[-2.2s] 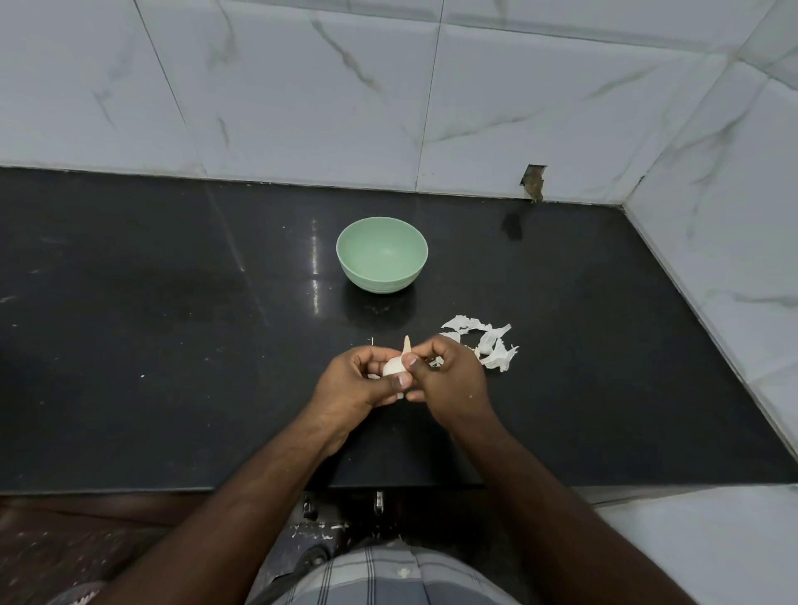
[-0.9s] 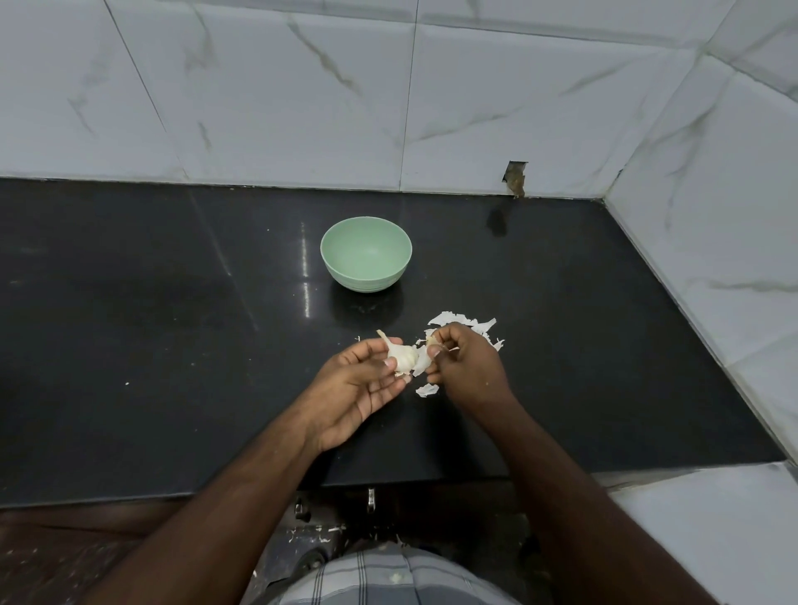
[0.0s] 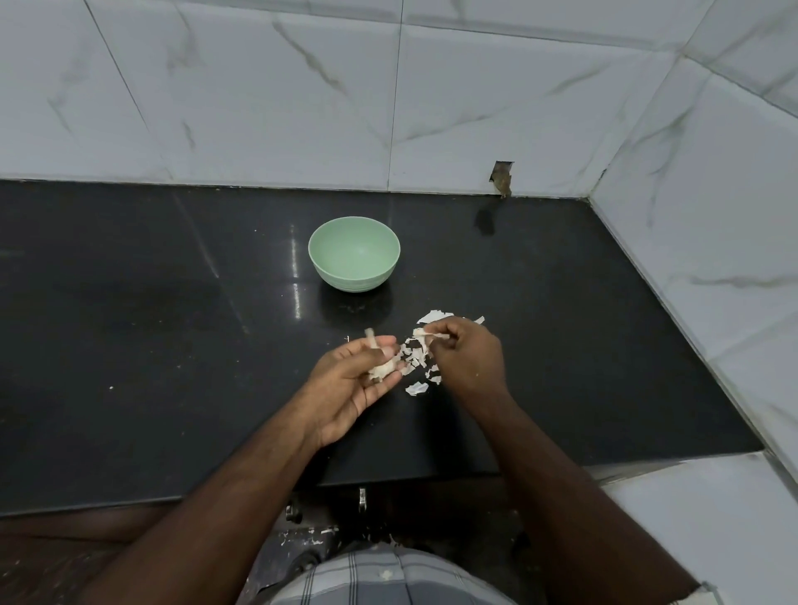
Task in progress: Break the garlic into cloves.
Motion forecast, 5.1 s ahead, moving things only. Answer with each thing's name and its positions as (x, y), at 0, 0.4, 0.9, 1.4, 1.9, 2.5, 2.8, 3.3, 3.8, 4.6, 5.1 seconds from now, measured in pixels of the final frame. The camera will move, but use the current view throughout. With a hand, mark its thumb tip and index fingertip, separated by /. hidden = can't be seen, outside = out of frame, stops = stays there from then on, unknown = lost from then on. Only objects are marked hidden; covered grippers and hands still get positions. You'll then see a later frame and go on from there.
white garlic bulb: (383, 367) (369, 358) (367, 359) (365, 359) (343, 377) (325, 378) (327, 367) (347, 352) (346, 352) (344, 354) (343, 345)
left hand: (391, 357)/(398, 343) (384, 370)/(379, 334) (362, 370)/(365, 343) (363, 363)/(369, 344) (362, 363)/(363, 351) (339, 373)/(345, 368) (335, 368)/(342, 343) (344, 352)/(354, 343) (342, 350)/(346, 341) (335, 349)/(343, 344) (334, 341)/(346, 330)
right hand: (431, 341)/(419, 333) (450, 336)/(441, 332) (401, 374)/(388, 364) (376, 359)/(370, 351) (378, 364)/(376, 340) (417, 342)/(406, 335) (385, 358)/(375, 347) (346, 365)/(344, 344) (362, 363)/(359, 346) (344, 357)/(345, 346) (385, 353)/(377, 341)

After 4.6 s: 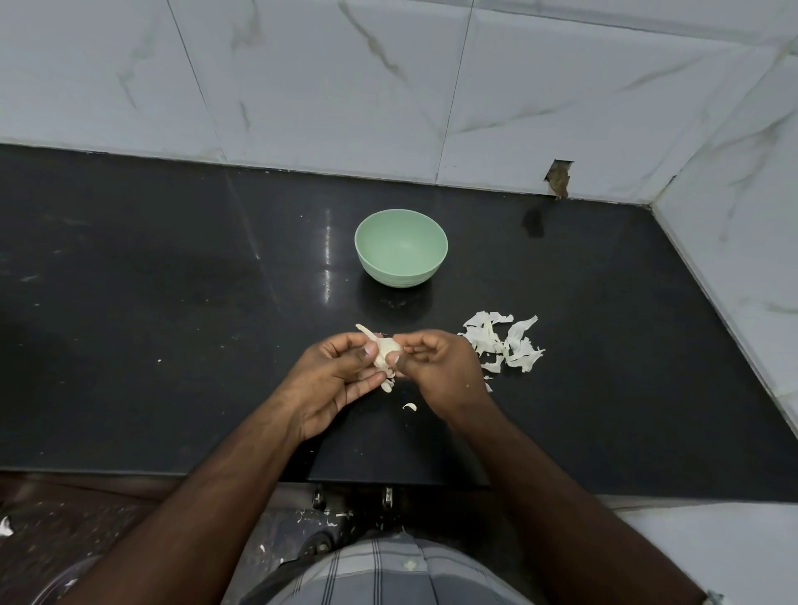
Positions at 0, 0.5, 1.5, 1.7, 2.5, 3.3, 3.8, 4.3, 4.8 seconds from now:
white garlic bulb: (387, 352) (386, 343) (400, 358) (399, 357) (400, 357) (361, 364) (368, 370) (364, 372) (360, 369)
left hand: (379, 347)/(386, 341) (379, 339)/(391, 328) (403, 364)/(404, 343) (401, 360)/(403, 341) (392, 346)/(398, 339) (379, 352)/(379, 343) (394, 353)/(398, 350) (393, 368)/(395, 358) (384, 355)/(386, 348)
right hand: (387, 355)/(388, 344) (427, 354)/(420, 342) (404, 362)/(405, 353) (398, 359)/(400, 351) (412, 353)/(398, 345) (406, 357)/(404, 335) (407, 361)/(408, 341) (402, 367)/(402, 351) (400, 366)/(396, 353)

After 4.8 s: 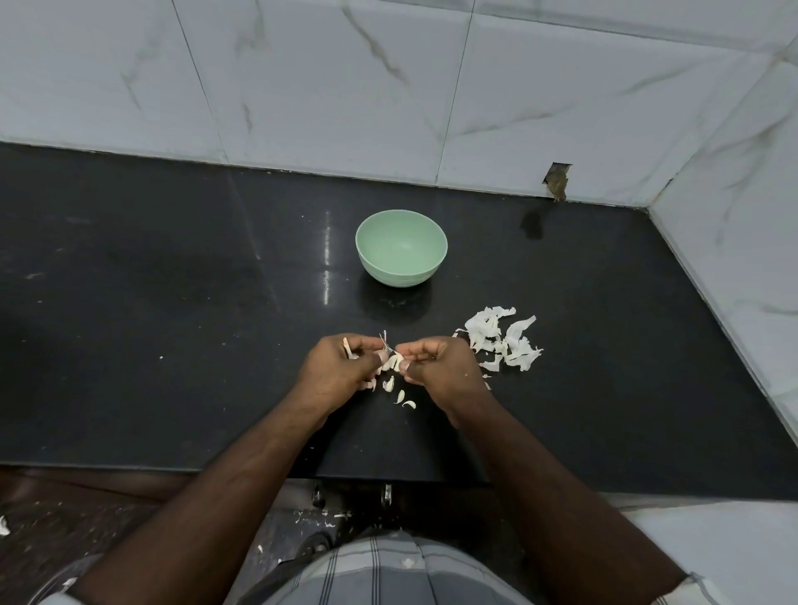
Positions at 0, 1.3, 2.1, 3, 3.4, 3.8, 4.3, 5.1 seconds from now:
white garlic bulb: (360, 367) (376, 344) (389, 348) (394, 353) (397, 357) (396, 358) (397, 359) (410, 356)
right hand: (400, 364)/(396, 351) (381, 349)/(381, 335) (395, 351)/(392, 334) (399, 359)/(391, 342) (402, 363)/(394, 347) (396, 356)/(396, 349) (401, 357)/(399, 347) (415, 352)/(411, 344)

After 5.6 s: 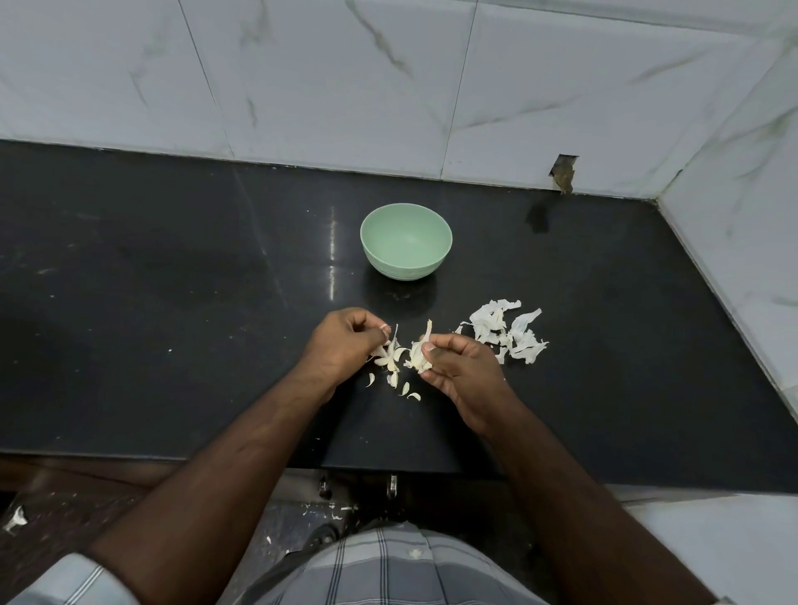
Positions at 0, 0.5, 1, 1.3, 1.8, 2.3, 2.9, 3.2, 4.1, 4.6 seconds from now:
white garlic bulb: (420, 354) (434, 350) (514, 350) (513, 347) (493, 340) (448, 341) (434, 349) (438, 353) (443, 358) (417, 335)
left hand: (387, 333)/(390, 334) (410, 326)/(411, 323) (470, 330)/(491, 328) (487, 329)/(486, 328) (475, 320)/(477, 325) (447, 343)/(448, 324) (428, 357)/(451, 335) (432, 363)/(453, 342) (436, 367)/(460, 347) (414, 336)/(426, 323)
right hand: (421, 348)/(418, 343) (438, 347)/(437, 339) (518, 344)/(519, 340) (517, 341)/(518, 336) (491, 346)/(500, 331) (479, 353)/(472, 334) (441, 341)/(441, 316) (454, 339)/(449, 335) (454, 339)/(453, 329) (471, 354)/(457, 342)

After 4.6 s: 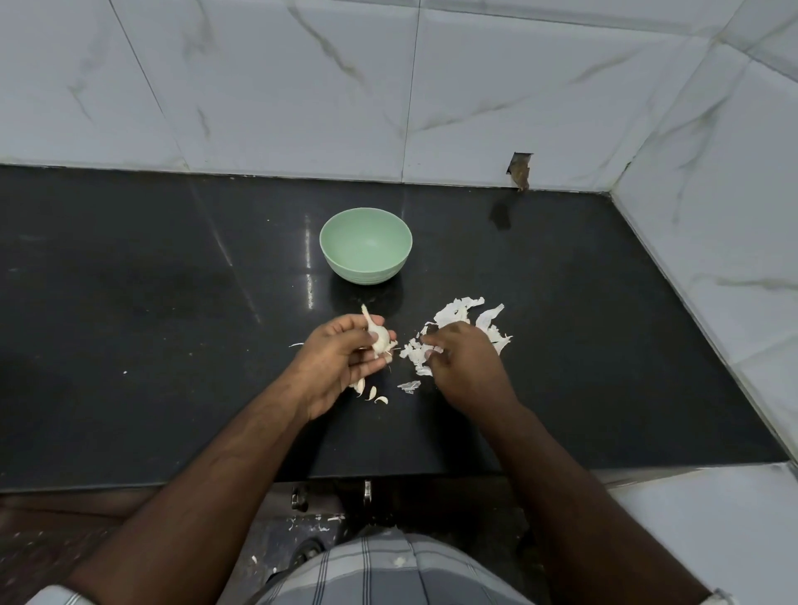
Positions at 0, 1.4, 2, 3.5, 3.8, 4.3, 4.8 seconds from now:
right hand: (434, 354)/(421, 342) (373, 351)/(381, 335) (383, 342)/(381, 335) (422, 335)/(417, 330) (452, 335)/(433, 311) (374, 352)/(378, 343) (379, 337)/(377, 334)

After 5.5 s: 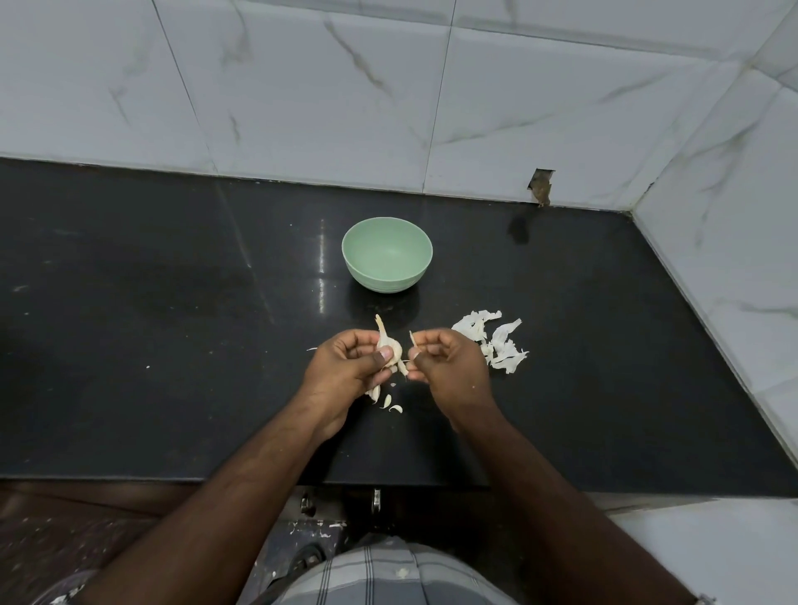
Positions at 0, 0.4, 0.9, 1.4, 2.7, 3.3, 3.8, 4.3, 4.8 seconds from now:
white garlic bulb: (389, 351) (395, 355) (401, 362) (373, 358) (387, 357) (378, 356) (385, 350) (392, 352) (377, 353)
left hand: (391, 354)/(389, 344) (390, 359)/(398, 341) (403, 376)/(410, 349) (376, 362)/(376, 345) (396, 372)/(391, 354) (399, 374)/(397, 359) (384, 355)/(393, 337) (389, 352)/(394, 345) (371, 349)/(382, 338)
right hand: (416, 352)/(411, 344) (460, 340)/(461, 319) (407, 357)/(407, 358) (385, 369)/(387, 371) (385, 347)/(394, 338) (389, 353)/(389, 348) (465, 347)/(448, 324) (392, 357)/(396, 351) (404, 352)/(398, 337)

